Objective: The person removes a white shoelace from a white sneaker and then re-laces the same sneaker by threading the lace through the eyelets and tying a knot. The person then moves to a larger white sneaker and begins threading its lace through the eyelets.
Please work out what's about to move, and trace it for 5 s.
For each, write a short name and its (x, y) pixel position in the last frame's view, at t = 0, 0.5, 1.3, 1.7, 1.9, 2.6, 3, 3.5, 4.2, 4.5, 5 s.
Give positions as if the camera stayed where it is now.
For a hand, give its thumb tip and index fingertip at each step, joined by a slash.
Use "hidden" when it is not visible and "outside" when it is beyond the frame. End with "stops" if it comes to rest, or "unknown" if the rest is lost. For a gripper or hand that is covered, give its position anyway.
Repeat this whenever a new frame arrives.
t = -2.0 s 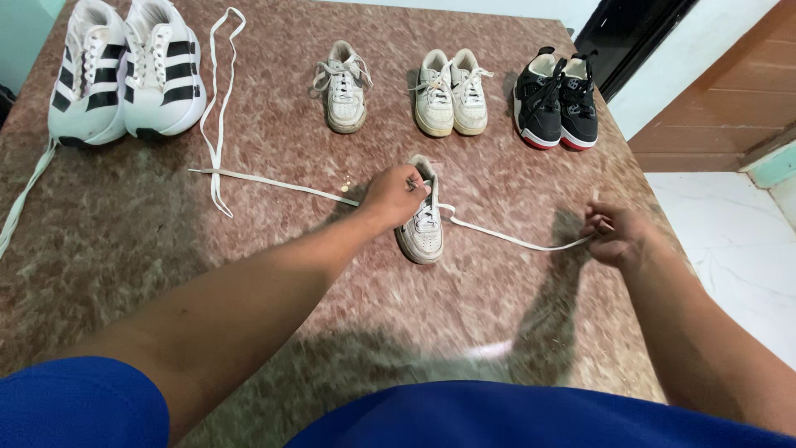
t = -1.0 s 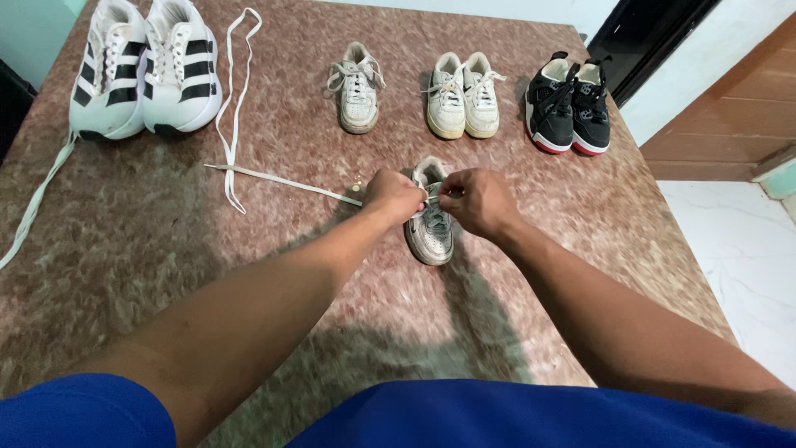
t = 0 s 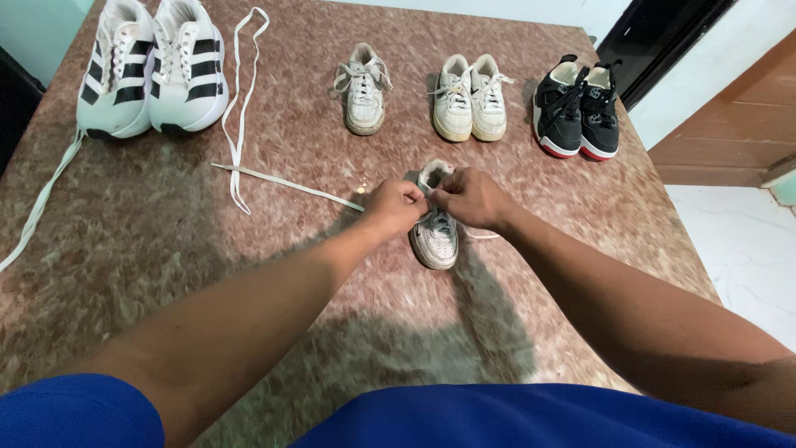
left hand: (426, 205)/(423, 204) (299, 145)/(296, 146) (230, 158)/(208, 161) (221, 166)/(200, 167) (218, 168)/(198, 168) (219, 155)/(207, 150) (374, 160)/(369, 156) (442, 196)/(439, 199) (442, 193)/(443, 190) (437, 186)/(442, 186) (439, 188)/(437, 186)
right hand: (435, 198)/(442, 203) (438, 197)/(446, 195) (433, 195)/(441, 188) (453, 188)/(458, 193) (455, 191)/(458, 196) (450, 193)/(460, 202) (454, 195)/(457, 203) (460, 199)/(457, 203) (459, 203)/(458, 205) (566, 215)/(549, 211) (710, 244)/(691, 233)

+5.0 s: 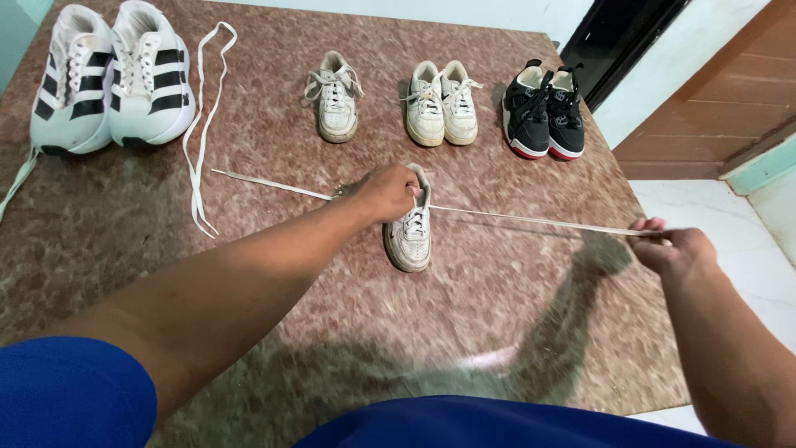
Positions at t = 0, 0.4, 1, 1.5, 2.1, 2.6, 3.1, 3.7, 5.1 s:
white shoelace: (423, 212) (422, 212) (411, 209) (406, 208) (407, 210) (400, 206) (399, 207) (405, 210) (417, 215)
left hand: (415, 194)/(413, 192) (398, 196)/(409, 190) (401, 191)/(403, 193) (399, 191)/(399, 189) (403, 199)/(395, 200) (331, 189)/(336, 194) (186, 146)/(154, 139) (247, 179)/(233, 180) (410, 195)/(411, 197)
right hand: (678, 235)/(659, 226) (541, 183)/(537, 189) (424, 193)/(427, 191) (413, 197)/(410, 189) (413, 196)/(412, 200) (407, 194)/(417, 198) (407, 195)/(418, 199) (424, 189)/(434, 189) (430, 198)/(428, 202)

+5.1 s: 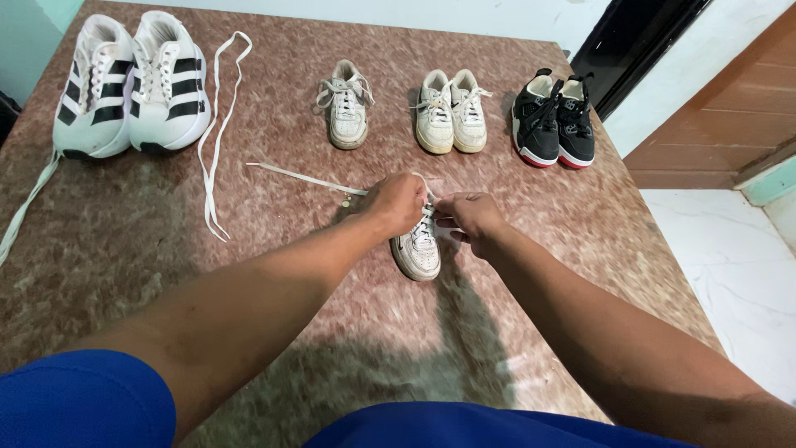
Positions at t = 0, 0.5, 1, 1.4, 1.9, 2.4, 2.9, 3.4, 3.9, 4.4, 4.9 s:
white shoelace: (424, 220) (423, 220) (427, 215) (429, 215) (423, 217) (423, 213) (433, 205) (425, 197) (424, 197) (428, 197) (428, 204)
left hand: (418, 200)/(419, 202) (423, 201)/(424, 205) (418, 188)/(415, 195) (419, 189)/(415, 198) (390, 194)/(382, 213) (407, 190)/(408, 197) (425, 183)/(430, 187) (421, 175)/(418, 180) (425, 173)/(424, 185) (429, 181)/(426, 186) (422, 189)/(419, 187)
right hand: (438, 203)/(435, 207) (437, 204)/(436, 210) (491, 202)/(489, 205) (647, 230)/(645, 236) (587, 229)/(591, 240) (472, 194)/(465, 196) (456, 157)/(447, 159) (435, 172)/(440, 182) (422, 201)/(430, 199) (429, 191)/(437, 180) (441, 202)/(457, 210)

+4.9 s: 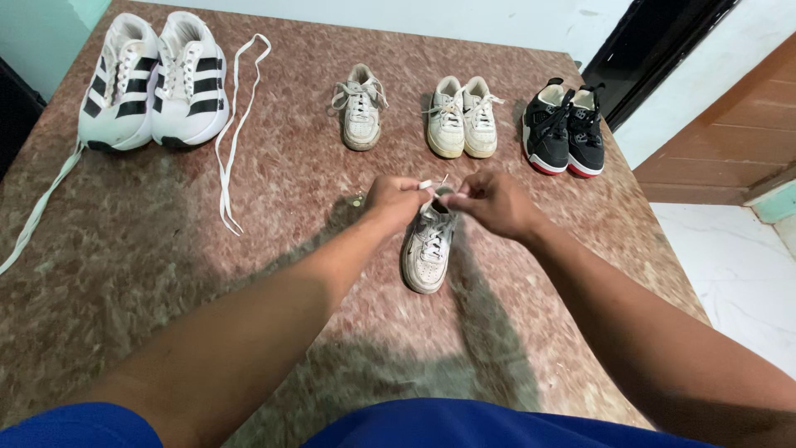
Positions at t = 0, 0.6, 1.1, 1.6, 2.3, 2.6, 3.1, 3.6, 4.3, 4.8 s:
white shoelace: (437, 207) (437, 218) (438, 222) (439, 222) (442, 220) (446, 213) (449, 206) (450, 207) (448, 213) (445, 212)
left hand: (432, 192)/(428, 190) (377, 206)/(379, 209) (363, 200)/(351, 189) (416, 226)/(413, 226) (418, 202)/(424, 210) (442, 191)/(444, 192) (450, 187)/(452, 186) (458, 194)/(456, 192) (459, 197)/(455, 199) (450, 193)/(448, 194)
right hand: (450, 205)/(465, 214) (533, 228)/(538, 246) (504, 231)/(507, 224) (460, 222)/(459, 230) (502, 209)/(487, 218) (488, 197)/(476, 198) (463, 191)/(461, 185) (462, 193)/(462, 189) (470, 202)/(465, 201) (468, 184)/(465, 185)

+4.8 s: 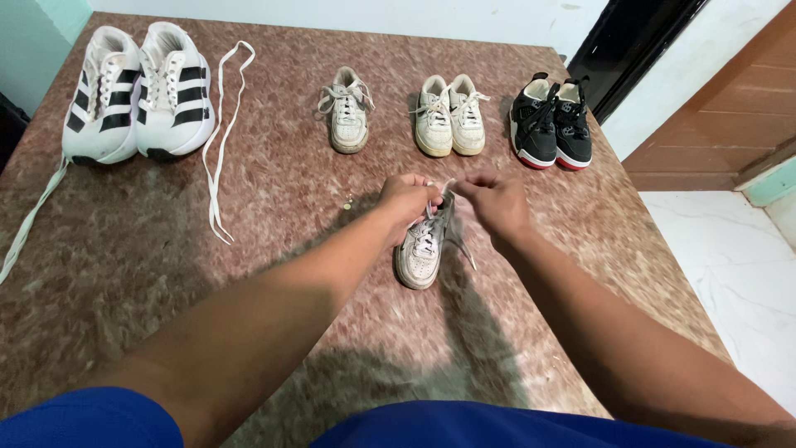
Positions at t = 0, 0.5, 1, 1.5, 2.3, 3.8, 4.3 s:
white shoelace: (434, 210) (434, 211) (435, 213) (437, 212) (435, 210) (435, 234) (415, 227)
left hand: (439, 191)/(437, 192) (439, 192)/(440, 191) (447, 201)/(444, 200) (441, 201)/(438, 196) (393, 204)/(399, 204) (408, 217)/(400, 218) (399, 232)/(398, 223)
right hand: (456, 181)/(453, 182) (444, 207)/(450, 203) (444, 208)/(452, 207) (453, 204)/(447, 204) (484, 216)/(470, 212) (478, 240)/(469, 244) (433, 214)/(425, 225)

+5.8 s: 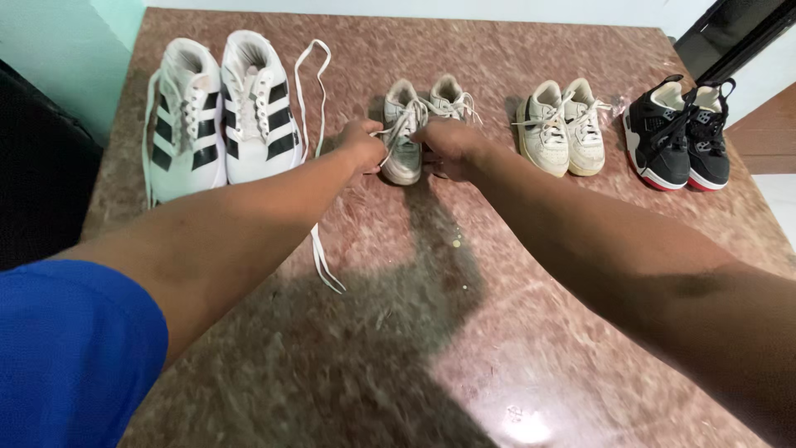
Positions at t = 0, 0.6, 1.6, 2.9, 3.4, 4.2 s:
small white sneaker: (403, 134) (412, 122) (541, 137) stops
white shoelace: (403, 123) (413, 115) (541, 135) stops
large white sneaker with black stripes: (260, 109) (260, 109) (418, 102) (428, 113) (455, 178) (455, 262)
left hand: (381, 150)/(382, 125) (386, 135)/(379, 111) (385, 118)/(380, 125) (404, 148)/(399, 146) (431, 203)/(428, 202) (398, 265)/(388, 268)
right hand: (416, 137)/(412, 135) (428, 130)/(440, 111) (462, 132)/(455, 142) (438, 142)/(441, 151) (459, 175)/(459, 179) (461, 250)/(472, 240)

